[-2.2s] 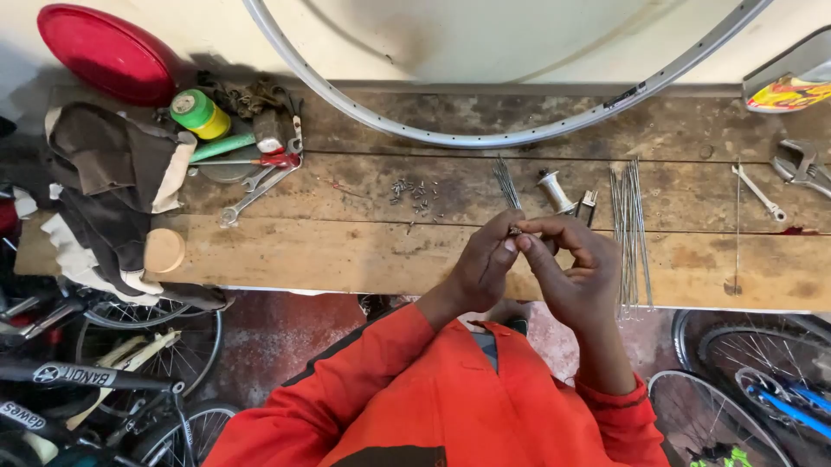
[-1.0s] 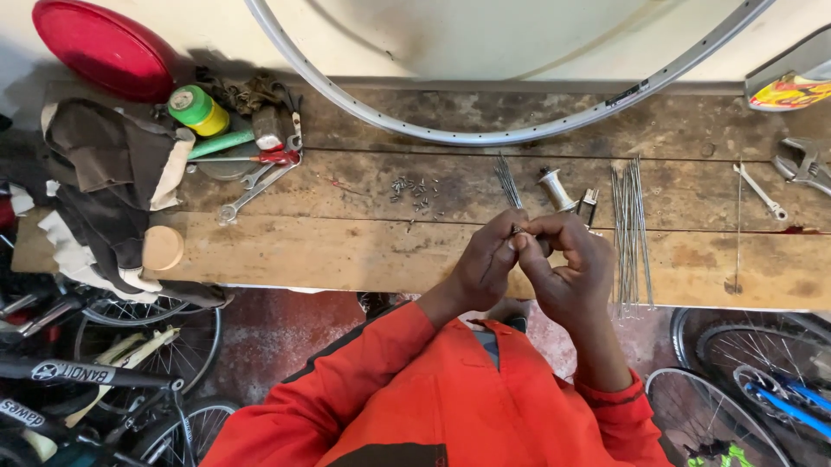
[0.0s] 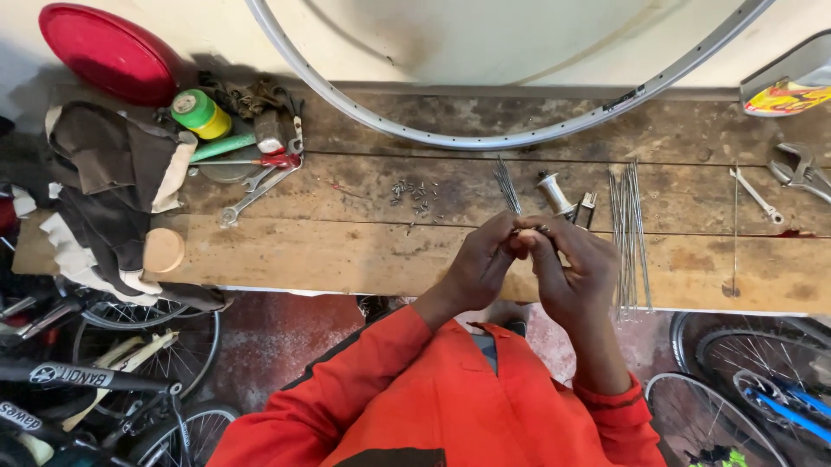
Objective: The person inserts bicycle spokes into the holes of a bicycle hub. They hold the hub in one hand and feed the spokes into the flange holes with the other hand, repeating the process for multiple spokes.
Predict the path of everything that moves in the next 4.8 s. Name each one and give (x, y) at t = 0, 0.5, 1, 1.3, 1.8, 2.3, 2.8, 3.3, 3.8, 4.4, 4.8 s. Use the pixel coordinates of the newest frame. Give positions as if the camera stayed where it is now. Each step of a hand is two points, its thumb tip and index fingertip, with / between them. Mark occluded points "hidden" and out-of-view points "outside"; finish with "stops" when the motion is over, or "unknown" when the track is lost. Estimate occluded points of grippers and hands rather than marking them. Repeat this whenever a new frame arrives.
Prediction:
small bundle of spokes: (517, 232) (524, 230) (523, 228) (519, 227) (518, 227) (506, 218) (488, 209) (482, 207) (478, 213) (472, 221) (471, 226)
medium bundle of spokes: (509, 191) (509, 191) (509, 191) (509, 191) (509, 191) (509, 191) (509, 191) (509, 191) (521, 223) stops
left hand: (517, 235)/(536, 225) (518, 223)/(536, 223) (517, 223)/(539, 226) (517, 223)/(534, 225) (524, 227)/(533, 232) (503, 213)/(519, 219) (486, 208)/(503, 218) (480, 208)/(495, 214) (474, 202)/(492, 209) (464, 199)/(483, 205) (461, 202)/(480, 208)
right hand: (526, 227)/(518, 226) (552, 212)/(542, 211) (541, 210)/(535, 212) (535, 214)/(531, 212) (535, 217)/(534, 219) (573, 210)/(569, 224) (649, 173)/(653, 182) (620, 198)/(624, 180) (524, 264)/(540, 247) (518, 267)/(538, 260) (524, 261)/(543, 257)

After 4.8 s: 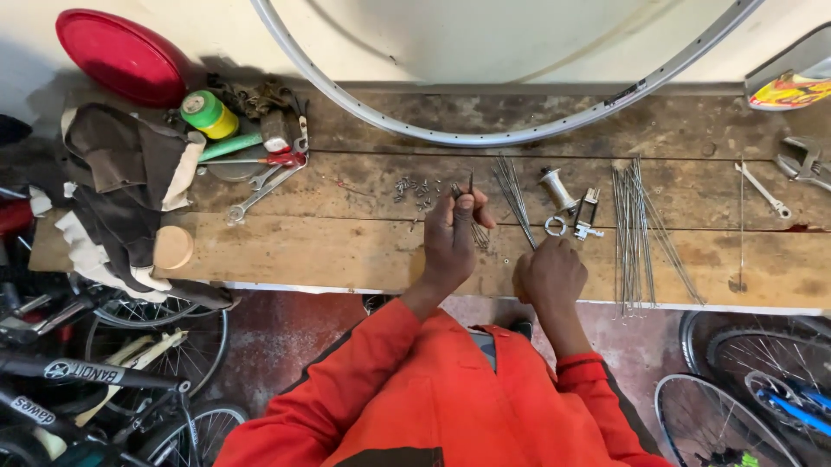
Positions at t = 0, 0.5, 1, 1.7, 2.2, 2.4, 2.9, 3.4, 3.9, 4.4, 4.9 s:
small bundle of spokes: (474, 221) (471, 223) (464, 224) (477, 214) (478, 209) (479, 207) (461, 211) (370, 225) (335, 217) (328, 222) (322, 224)
medium bundle of spokes: (522, 221) (523, 221) (530, 216) (495, 204) (496, 202) (498, 200) (493, 202) (474, 212) (393, 214) (383, 191) (383, 192)
left hand: (464, 197)/(483, 203) (462, 195)/(481, 201) (446, 189)/(467, 194) (458, 187)/(477, 191) (465, 185)/(479, 189) (466, 183)/(482, 186) (451, 190)/(468, 201) (364, 197)/(377, 192) (342, 216)/(317, 189) (332, 204)/(315, 187) (327, 191)/(314, 180)
right hand: (529, 258)/(548, 254) (517, 255)/(548, 250) (538, 258)/(552, 255) (494, 256)/(503, 257) (500, 250)/(509, 264) (502, 249)/(512, 264) (491, 250)/(497, 253) (503, 250)/(494, 241) (417, 243)/(410, 224) (391, 235)/(399, 201) (390, 247)/(397, 211)

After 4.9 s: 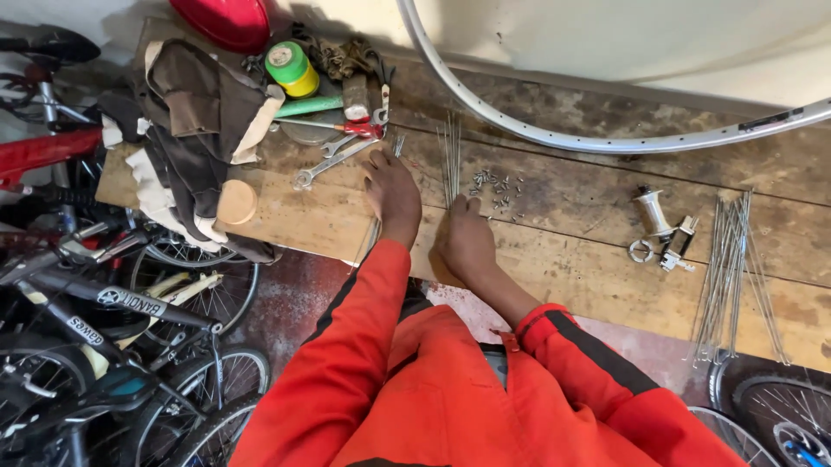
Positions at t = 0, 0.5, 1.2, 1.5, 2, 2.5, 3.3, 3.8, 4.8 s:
large bundle of spokes: (725, 275) (725, 275) (734, 269) (713, 259) (711, 260) (705, 263) (748, 286) (708, 318) (662, 280)
left hand: (392, 168)/(381, 154) (468, 219)/(463, 206) (622, 291)/(624, 284) (627, 305)/(623, 300) (627, 304)/(623, 303) (670, 286)/(670, 285) outside outside/(768, 349) (716, 187)/(686, 242)
right hand: (448, 237)/(461, 201) (501, 248)/(507, 236) (688, 294)/(778, 295) (667, 289)/(712, 290) (682, 286)/(701, 290) (682, 280)/(702, 289) (642, 307)/(634, 304) (631, 289)/(621, 294) (633, 284)/(629, 307)

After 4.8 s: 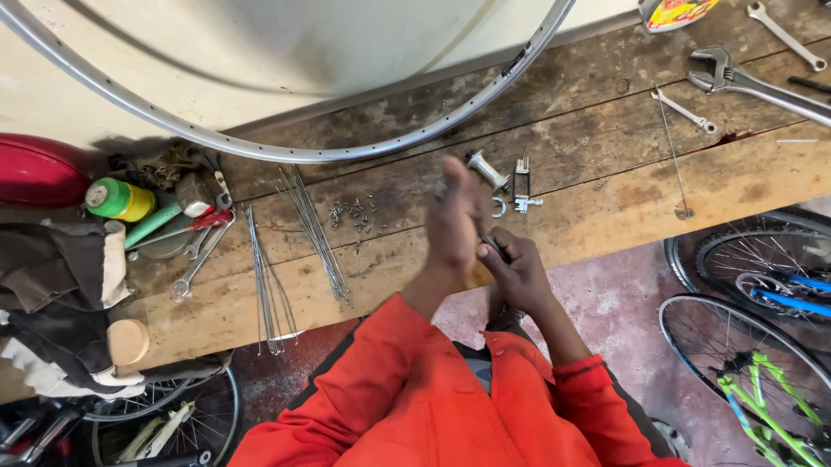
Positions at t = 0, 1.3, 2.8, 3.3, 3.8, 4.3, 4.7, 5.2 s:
large bundle of spokes: (483, 235) (522, 206) (519, 231) (606, 225) (599, 224) (612, 217) (584, 231) (562, 232)
silver bicycle hub: (487, 170) (445, 208) (449, 227) (467, 260) (460, 259) (441, 255) (436, 254) (443, 239)
single spoke: hidden hidden hidden (607, 216) (600, 214) (574, 150) (563, 148) (579, 148)
left hand: (455, 148)/(470, 199) (485, 201)/(476, 190) (479, 207)/(475, 211) (499, 251)/(495, 242) (484, 248)/(480, 249) (480, 253)/(477, 243) (475, 248)/(472, 241) (483, 232)/(479, 225)
right hand: (482, 245)/(492, 265) (529, 230)/(512, 255) (542, 239)/(510, 220) (592, 210)/(555, 220) (595, 206)/(555, 218) (611, 207)/(575, 232) (574, 218)/(548, 252) (552, 217)/(526, 225)

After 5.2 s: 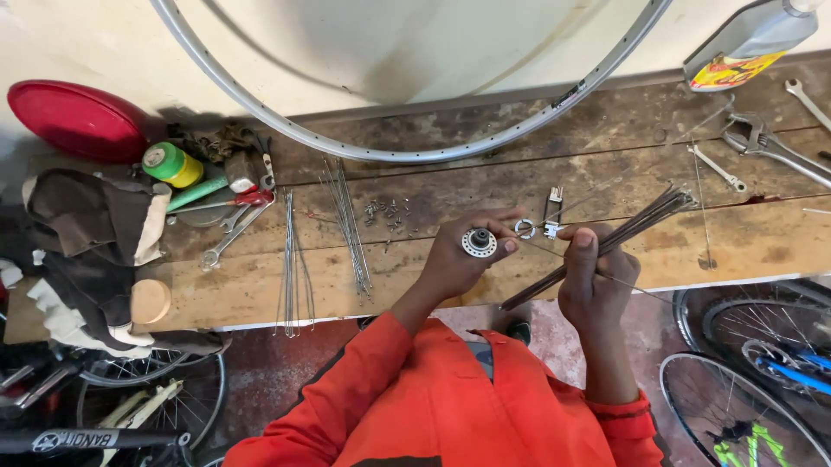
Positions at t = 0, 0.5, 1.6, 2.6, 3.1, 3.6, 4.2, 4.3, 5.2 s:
large bundle of spokes: (597, 250) (637, 240) (622, 243) (641, 267) (659, 283) (578, 286) (530, 271) (572, 271) (739, 335)
silver bicycle hub: (479, 243) (489, 262) (476, 260) (486, 267) (493, 258) (505, 261) (498, 250) (495, 247) (525, 273)
single spoke: (623, 175) (612, 212) (648, 234) (592, 270) (626, 275) (640, 262) (616, 248) (611, 245) hidden
left hand: (519, 241)/(515, 235) (533, 273)/(526, 268) (513, 262)/(511, 257) (530, 280)/(516, 264) (533, 289)/(508, 254) (536, 297)/(518, 254) (534, 283)/(516, 236) (530, 281)/(511, 233) (561, 318)/(549, 264)
right hand: (591, 234)/(562, 240) (637, 228)/(591, 245) (582, 243)/(581, 265) (608, 257)/(589, 266) (621, 268)/(602, 297) (567, 271)/(558, 272) (536, 277)/(530, 271) (561, 265)/(557, 268) (709, 307)/(691, 297)

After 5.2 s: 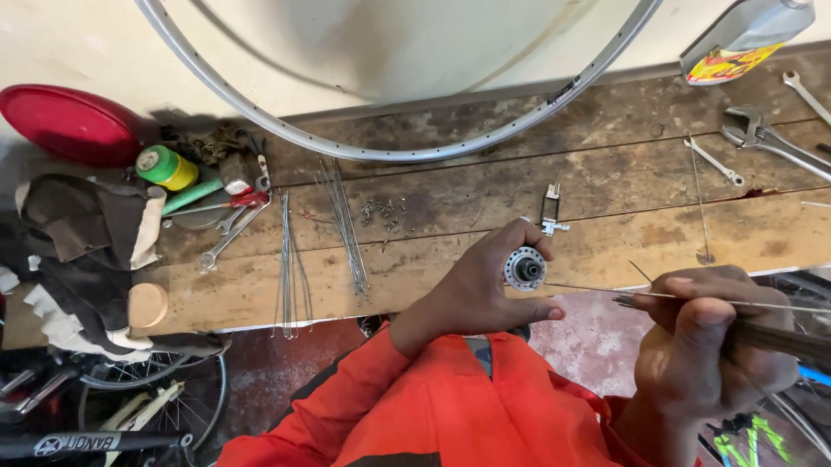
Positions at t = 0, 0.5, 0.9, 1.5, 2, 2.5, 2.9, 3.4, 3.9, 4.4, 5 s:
large bundle of spokes: (740, 328) (743, 322) (734, 322) (554, 267) (572, 272) (694, 265) (693, 259) (687, 248) (744, 259) (670, 230) (663, 230)
silver bicycle hub: (525, 269) (530, 273) (527, 271) (526, 273) (523, 260) (506, 266) (491, 267) (472, 263) (417, 230) (438, 218) (477, 243)
single spoke: (688, 298) (690, 290) (688, 287) (586, 211) hidden hidden hidden hidden hidden hidden hidden
single spoke: hidden hidden hidden hidden hidden hidden hidden hidden (579, 249) (603, 202) (659, 209)
left hand: (561, 314)/(549, 259) (565, 319)/(552, 266) (561, 303)/(551, 263) (568, 300)/(560, 263) (555, 288)/(539, 246) (550, 292)/(524, 260) (533, 277)/(523, 265) (518, 269)/(501, 266) (459, 233)/(435, 226) (482, 214)/(458, 209) (523, 256)/(494, 232)
right hand: (710, 301)/(692, 291) (694, 287)/(675, 275) (673, 290)/(653, 275) (555, 268)/(550, 279) (563, 265)/(551, 233) (737, 247)/(662, 248) (816, 212)/(747, 226) (764, 201)/(717, 227) outside/(830, 287) (649, 209)/(617, 219) (630, 204)/(612, 222)

